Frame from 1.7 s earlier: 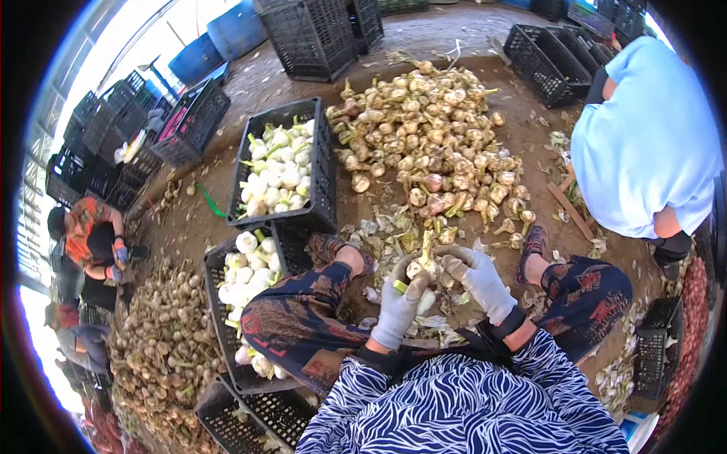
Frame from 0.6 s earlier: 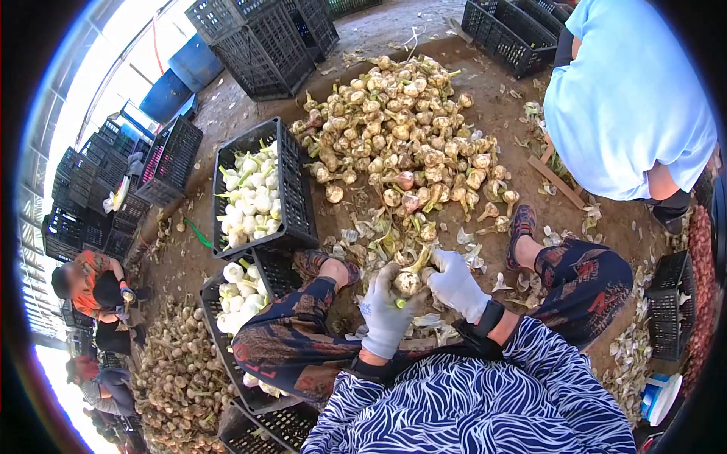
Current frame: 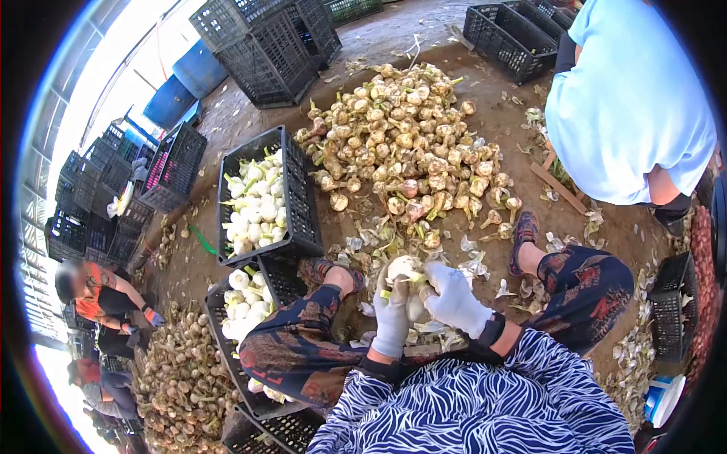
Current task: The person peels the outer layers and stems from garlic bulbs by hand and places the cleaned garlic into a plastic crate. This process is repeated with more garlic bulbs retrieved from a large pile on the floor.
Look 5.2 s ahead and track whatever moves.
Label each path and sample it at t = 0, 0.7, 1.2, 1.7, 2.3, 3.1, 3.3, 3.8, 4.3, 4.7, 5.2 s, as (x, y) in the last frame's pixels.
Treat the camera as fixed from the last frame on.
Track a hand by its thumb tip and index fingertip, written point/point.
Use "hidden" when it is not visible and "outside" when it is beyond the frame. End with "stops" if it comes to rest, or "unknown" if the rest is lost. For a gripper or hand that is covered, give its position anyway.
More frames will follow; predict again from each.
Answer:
peeled white garlic bulb with green stem: (413, 306) (407, 329) (414, 316) (420, 305) (437, 305) (425, 329) (418, 321) (417, 314) hidden hidden hidden
garlic bulb: (404, 271) (422, 300) (432, 288) (449, 268) (448, 260) (420, 295) (417, 290) (411, 280) (277, 209) hidden hidden
left hand: (400, 279)/(398, 263) (429, 315)/(431, 296) (423, 282)/(432, 291) (425, 292)/(417, 281) (433, 279)/(423, 261) (432, 312)/(426, 280) (431, 300)/(419, 273) (425, 290)/(411, 266) (273, 208)/(275, 203) (295, 158)/(304, 154) (417, 230)/(413, 229)
right hand: (424, 280)/(421, 269) (427, 265)/(421, 264) (430, 302)/(435, 256) (469, 275)/(451, 238) (457, 280)/(452, 246) (434, 294)/(437, 289) (443, 268)/(435, 260) (444, 259)/(438, 250) (456, 272)/(453, 270) (506, 213)/(515, 212) (454, 217)/(459, 209)

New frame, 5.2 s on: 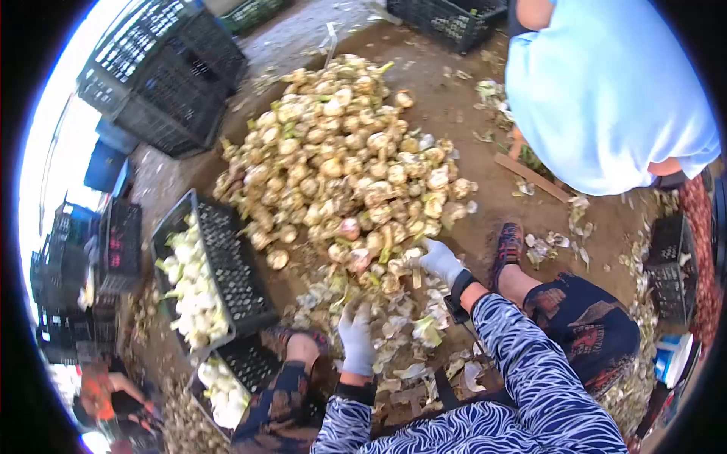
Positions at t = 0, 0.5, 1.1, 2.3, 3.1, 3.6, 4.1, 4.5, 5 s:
garlic bulb with long stem: (413, 257) (305, 399) (315, 431) (357, 412) (336, 420) (393, 440) (347, 408) (321, 408) (317, 387)
left hand: (364, 303)/(361, 297) (293, 409)/(301, 380) outside/(312, 409) (314, 414)/(366, 407) (304, 406)/(341, 388) (381, 449)/(405, 418) (327, 400)/(350, 381) (291, 402)/(311, 370) (293, 378)/(313, 368)
right hand: (409, 264)/(414, 246) (341, 401)/(342, 380) (337, 431)/(322, 411) (375, 392)/(375, 378) (374, 439)/(357, 429) (420, 373)/(405, 349) (374, 430)/(371, 426) (444, 385)/(442, 367) (389, 402)/(385, 388)

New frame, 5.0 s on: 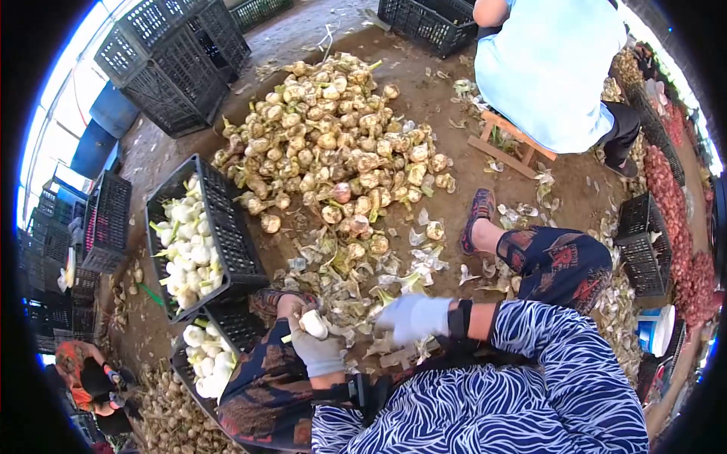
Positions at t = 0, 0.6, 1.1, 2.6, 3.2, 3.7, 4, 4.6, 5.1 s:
garlic bulb with long stem: (314, 325) (372, 310) hidden (380, 343) (372, 343) (384, 370) (390, 366) (416, 345) (399, 337)
garlic bulb: (435, 230) (403, 247) (355, 313) (362, 308) (366, 310) (406, 343) (412, 333) (394, 279) (383, 299)
left hand: (290, 315)/(310, 304) (368, 285)/(353, 274) (375, 323)/(342, 296) (352, 316)/(360, 299) (346, 318)/(365, 300) (405, 351)/(407, 338) (412, 343)/(412, 330) (400, 311)/(400, 299) (365, 314)/(365, 288)
right hand: (388, 328)/(382, 317) (406, 237)/(409, 236) (355, 307)/(358, 294) (387, 298)/(389, 292) (393, 318)/(382, 317) (374, 286)/(372, 293) (406, 294)/(403, 269) (407, 288)/(400, 257) (402, 298)/(395, 287)

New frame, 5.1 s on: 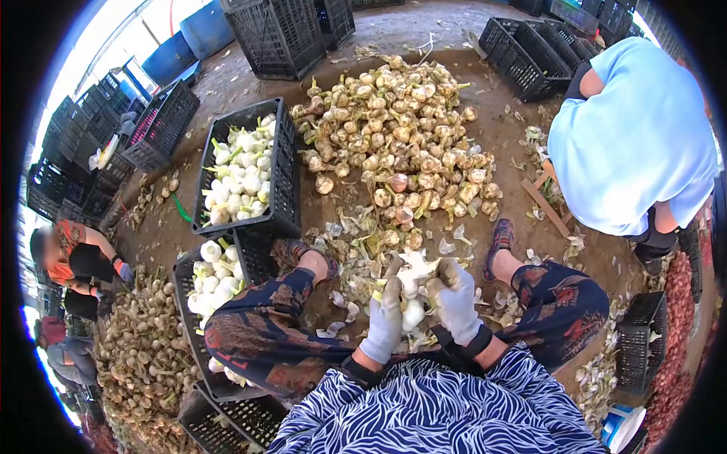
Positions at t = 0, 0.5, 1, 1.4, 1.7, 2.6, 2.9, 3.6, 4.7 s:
garlic bulb with long stem: (412, 313) hidden hidden hidden (404, 327) (319, 267) hidden hidden hidden
garlic bulb: (413, 274) (413, 282) (416, 283) (417, 287) (405, 291) (305, 241) hidden hidden hidden
garlic bulb: (392, 237) (392, 237) (392, 237) (392, 237) (392, 237) hidden hidden hidden (413, 285)
left hand: (394, 279)/(399, 262) (412, 294)/(397, 264) (416, 296)/(403, 263) (417, 301)/(412, 268) (382, 288)/(402, 274) (289, 240)/(308, 234) (218, 149)/(232, 144) (405, 265)/(393, 255) (435, 302)/(409, 273)
right hand: (429, 280)/(427, 267) (420, 285)/(419, 266) (437, 287)/(429, 281) (432, 285)/(438, 284) (436, 278)/(433, 275) (427, 269)/(423, 271) (435, 270)/(430, 270) (422, 266)/(419, 266) (422, 278)/(419, 277)

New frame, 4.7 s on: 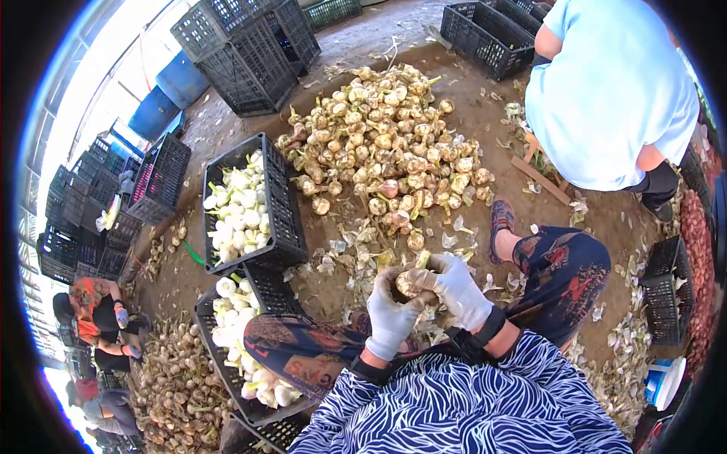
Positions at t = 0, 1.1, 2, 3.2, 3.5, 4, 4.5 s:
garlic bulb: (409, 283) (397, 279) (399, 290) (370, 281) (369, 273) (364, 264) (387, 275)
left hand: (431, 294)/(402, 272) (379, 269)/(402, 272) (374, 281)/(400, 269) (356, 273)/(370, 258) (356, 274)/(366, 264) (357, 262)/(364, 249) (391, 265)/(383, 259)
right hand: (412, 273)/(412, 273) (419, 282)/(415, 276) (431, 266)/(423, 263) (429, 280)/(434, 264) (381, 281)/(389, 273) (434, 272)/(442, 259) (404, 234)/(412, 240)

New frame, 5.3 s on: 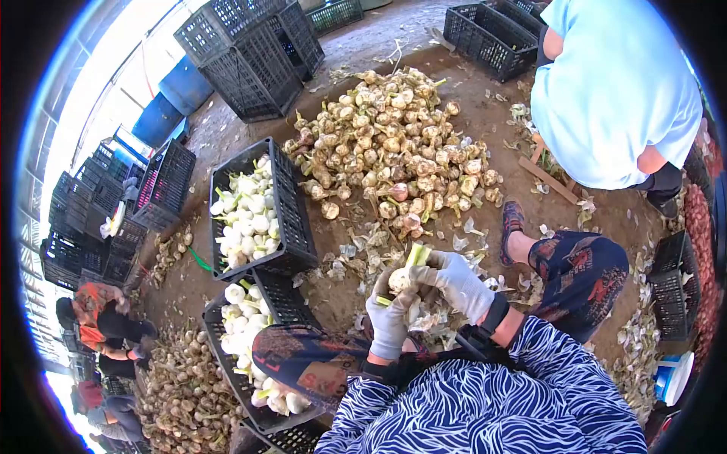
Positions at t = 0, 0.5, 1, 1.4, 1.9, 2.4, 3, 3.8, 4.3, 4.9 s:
garlic bulb: (410, 310) (411, 313) (412, 317) (410, 328) (408, 334) (412, 318) (406, 315) (408, 315) (401, 313) (396, 299)
garlic bulb with green stem: (402, 279) (411, 280) (406, 275) (418, 297) (430, 314) (410, 278) (411, 277) (404, 288) (392, 281) (394, 271)
left hand: (410, 289)/(398, 268) (420, 289)/(395, 265) (383, 280)/(406, 270) (389, 288)/(426, 288) (410, 306)/(439, 307) (412, 294)/(406, 273) (401, 291)/(408, 275) (380, 278)/(406, 269) (371, 283)/(399, 273) (379, 275)/(379, 262)
right hand: (414, 270)/(411, 271) (429, 275)/(424, 269) (427, 291)/(422, 279) (452, 277)/(441, 275) (437, 295)/(429, 276) (424, 278)/(419, 270) (431, 278)/(432, 273) (416, 295)/(419, 277) (451, 244)/(449, 237) (401, 274)/(398, 257)

